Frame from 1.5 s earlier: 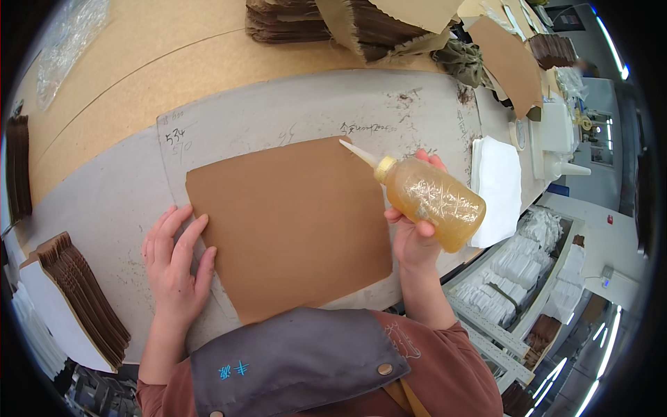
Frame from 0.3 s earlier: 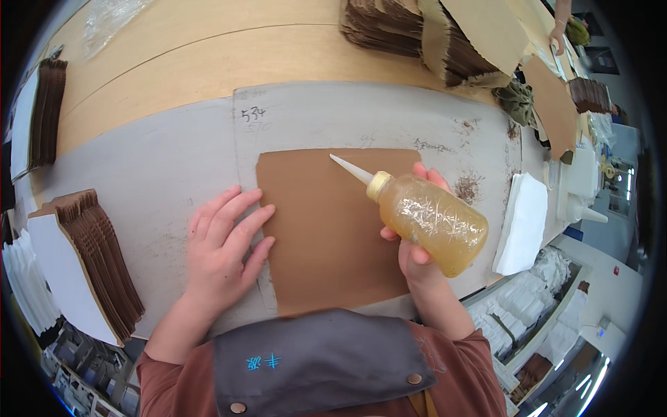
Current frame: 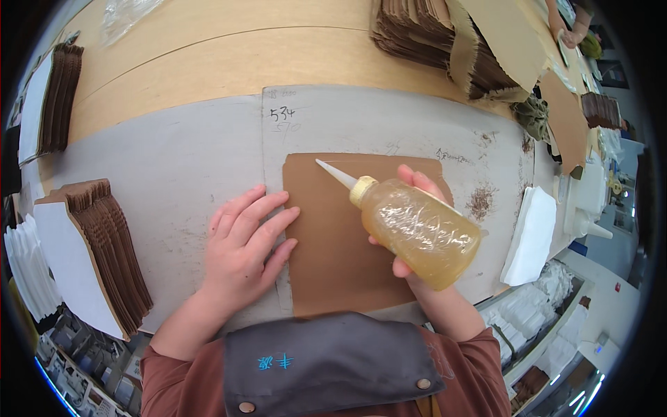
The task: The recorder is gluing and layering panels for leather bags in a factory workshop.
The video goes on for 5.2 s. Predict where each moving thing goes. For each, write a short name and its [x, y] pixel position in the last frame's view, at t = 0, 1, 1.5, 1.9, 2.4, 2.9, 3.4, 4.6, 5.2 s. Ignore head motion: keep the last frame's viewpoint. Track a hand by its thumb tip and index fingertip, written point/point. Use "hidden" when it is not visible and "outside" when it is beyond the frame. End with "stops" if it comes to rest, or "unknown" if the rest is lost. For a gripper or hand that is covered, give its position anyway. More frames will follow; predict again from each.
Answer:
amber glue squeeze bottle: [416, 228] [452, 255] [474, 239] [426, 198] [402, 188] [402, 220] [388, 270] [531, 194] [515, 186]
left hand: [280, 242]/[290, 213] [270, 241]/[281, 213] [255, 231]/[262, 208] [234, 215]/[238, 192] [234, 215]/[241, 193] [237, 214]/[242, 190] [236, 205]/[241, 183] [204, 306]/[200, 291] [211, 310]/[208, 294]
right hand: [384, 271]/[410, 165] [402, 289]/[458, 208] [465, 267]/[479, 192] [429, 247]/[408, 137] [397, 244]/[379, 124] [410, 279]/[366, 164] [400, 335]/[358, 226] [540, 236]/[520, 143] [518, 223]/[503, 140]

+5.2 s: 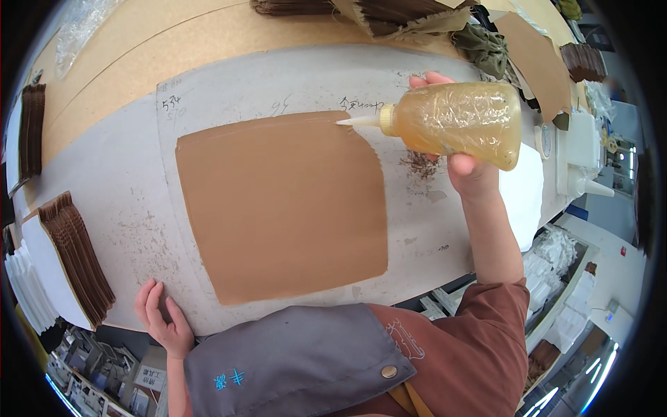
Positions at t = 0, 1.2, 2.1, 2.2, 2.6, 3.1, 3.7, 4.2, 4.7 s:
amber glue squeeze bottle: [452, 123] [476, 159] [478, 207] [477, 210] [474, 243] [465, 282] [438, 309] [400, 322] [340, 340]
left hand: [164, 301]/[157, 285] [163, 301]/[156, 285] [161, 296]/[153, 280] [161, 296]/[153, 280] [159, 293]/[151, 277] [160, 292]/[155, 276] [165, 291]/[160, 276] [171, 293]/[166, 280] [178, 295]/[173, 284]
right hand: [458, 170]/[432, 73] [474, 230]/[464, 119] [484, 274]/[464, 170] [486, 277]/[463, 174] [475, 299]/[466, 211] [460, 329]/[462, 244] [429, 340]/[448, 264] [384, 357]/[408, 271] [320, 372]/[337, 292]

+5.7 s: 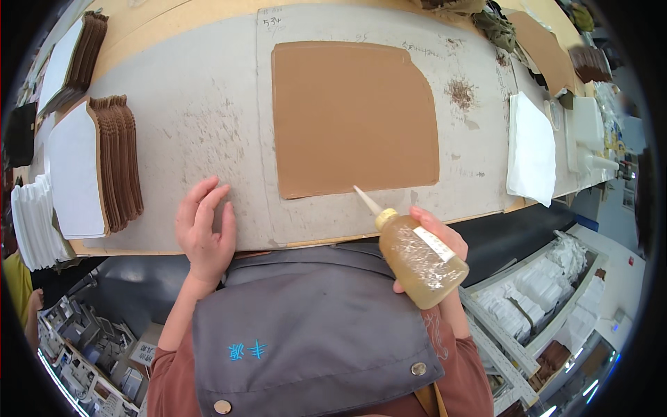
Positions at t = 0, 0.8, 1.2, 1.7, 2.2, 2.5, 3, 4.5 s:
amber glue squeeze bottle: [419, 257] [515, 65] [507, 59] stops
white lining sheet: [534, 149] [534, 149] [534, 149] [534, 149] [529, 154] [535, 153] [532, 160] [527, 166]
left hand: [224, 205]/[224, 190] [215, 206]/[217, 193] [209, 202]/[210, 187] [204, 192]/[204, 170] [486, 166]/[504, 163] [514, 168]/[523, 169] [508, 162]/[511, 164] [529, 155]/[533, 148]
right hand: [379, 292]/[414, 217] [515, 78]/[506, 56] [515, 102]/[514, 90] [518, 198]/[528, 182] [518, 195]/[523, 185] [522, 195]/[534, 180] [545, 214]/[550, 203] [540, 182]/[561, 171]

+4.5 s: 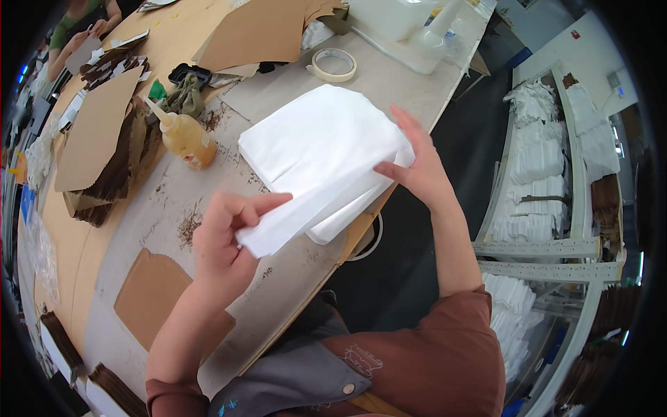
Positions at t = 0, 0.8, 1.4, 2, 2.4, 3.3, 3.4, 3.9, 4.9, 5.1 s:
white lining sheet: [331, 177] [167, 345] [133, 326] [130, 316] [130, 313] [131, 312] [131, 313] [130, 313] [130, 308] [112, 308]
left hand: [265, 222]/[247, 223] [167, 348]/[134, 333] [140, 333]/[134, 326] [138, 326]/[135, 320] [140, 328]/[136, 321] [141, 328]/[136, 319] [141, 328]/[136, 320] [141, 328]/[136, 321] [154, 283]/[145, 273] [162, 315]/[149, 298]
right hand: [375, 160]/[392, 110] [226, 299]/[207, 295] [179, 279]/[167, 274] [178, 265]/[166, 260] [176, 268]/[166, 263] [179, 266]/[171, 259] [179, 267]/[170, 260] [177, 267]/[168, 260] [168, 280]/[150, 267] [172, 289]/[150, 278]

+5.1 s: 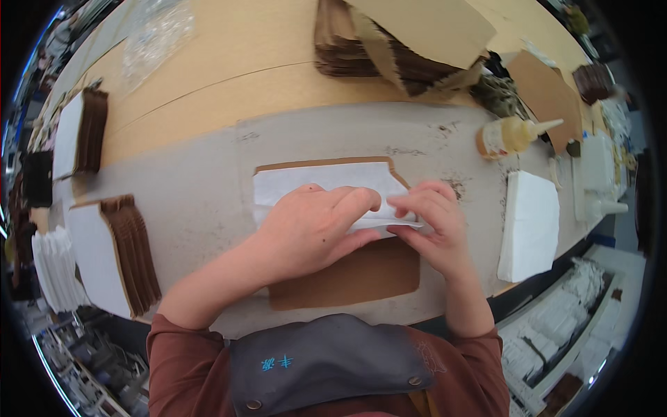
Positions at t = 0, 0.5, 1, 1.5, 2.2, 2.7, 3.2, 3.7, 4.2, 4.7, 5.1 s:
white lining sheet: [331, 193] [330, 213] [334, 228] stops
left hand: [358, 237]/[362, 210] [258, 259]/[262, 238] [263, 285]/[278, 279] [265, 299]/[279, 295] [264, 300]/[278, 293] [271, 312]/[276, 298] [260, 310]/[265, 297] [302, 327]/[315, 289] [283, 323]/[295, 294] [269, 315]/[283, 304] [269, 306]/[281, 297]
right hand: [395, 223]/[396, 198] [400, 250]/[396, 242] [407, 272]/[394, 266] [405, 283]/[395, 280] [401, 286]/[393, 283] [396, 294]/[393, 284] [399, 294]/[393, 283] [397, 295]/[392, 283] [420, 289]/[419, 277] [419, 295]/[419, 286] [420, 294]/[419, 286]

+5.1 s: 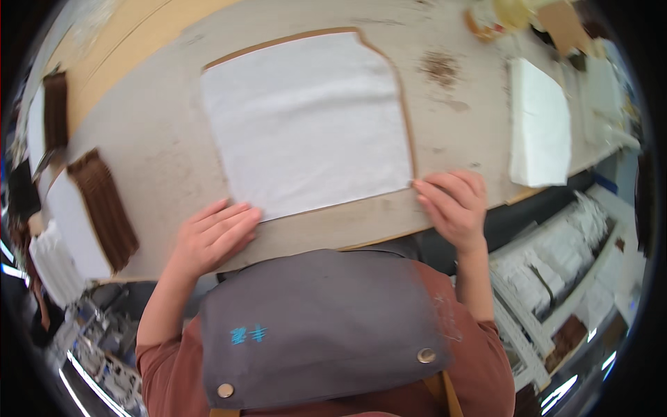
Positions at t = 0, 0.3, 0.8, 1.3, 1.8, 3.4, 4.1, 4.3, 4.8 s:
white lining sheet: [312, 124] [313, 125] [303, 125] [310, 116] [310, 116] [310, 116] [310, 111] stops
left hand: [246, 227]/[255, 212] [253, 233]/[260, 219] [242, 233]/[250, 224] [339, 209]/[349, 148] [294, 143]/[247, 90] [246, 236]/[244, 230] [250, 232]/[249, 223] [250, 232]/[248, 223] [258, 232]/[252, 218]
right hand: [422, 198]/[420, 186] [426, 196]/[425, 184] [418, 204]/[419, 182] [415, 206]/[408, 184] [412, 213]/[411, 183] [284, 226]/[268, 220] [276, 211]/[273, 210] [274, 207]/[273, 208] [274, 196]/[277, 195]

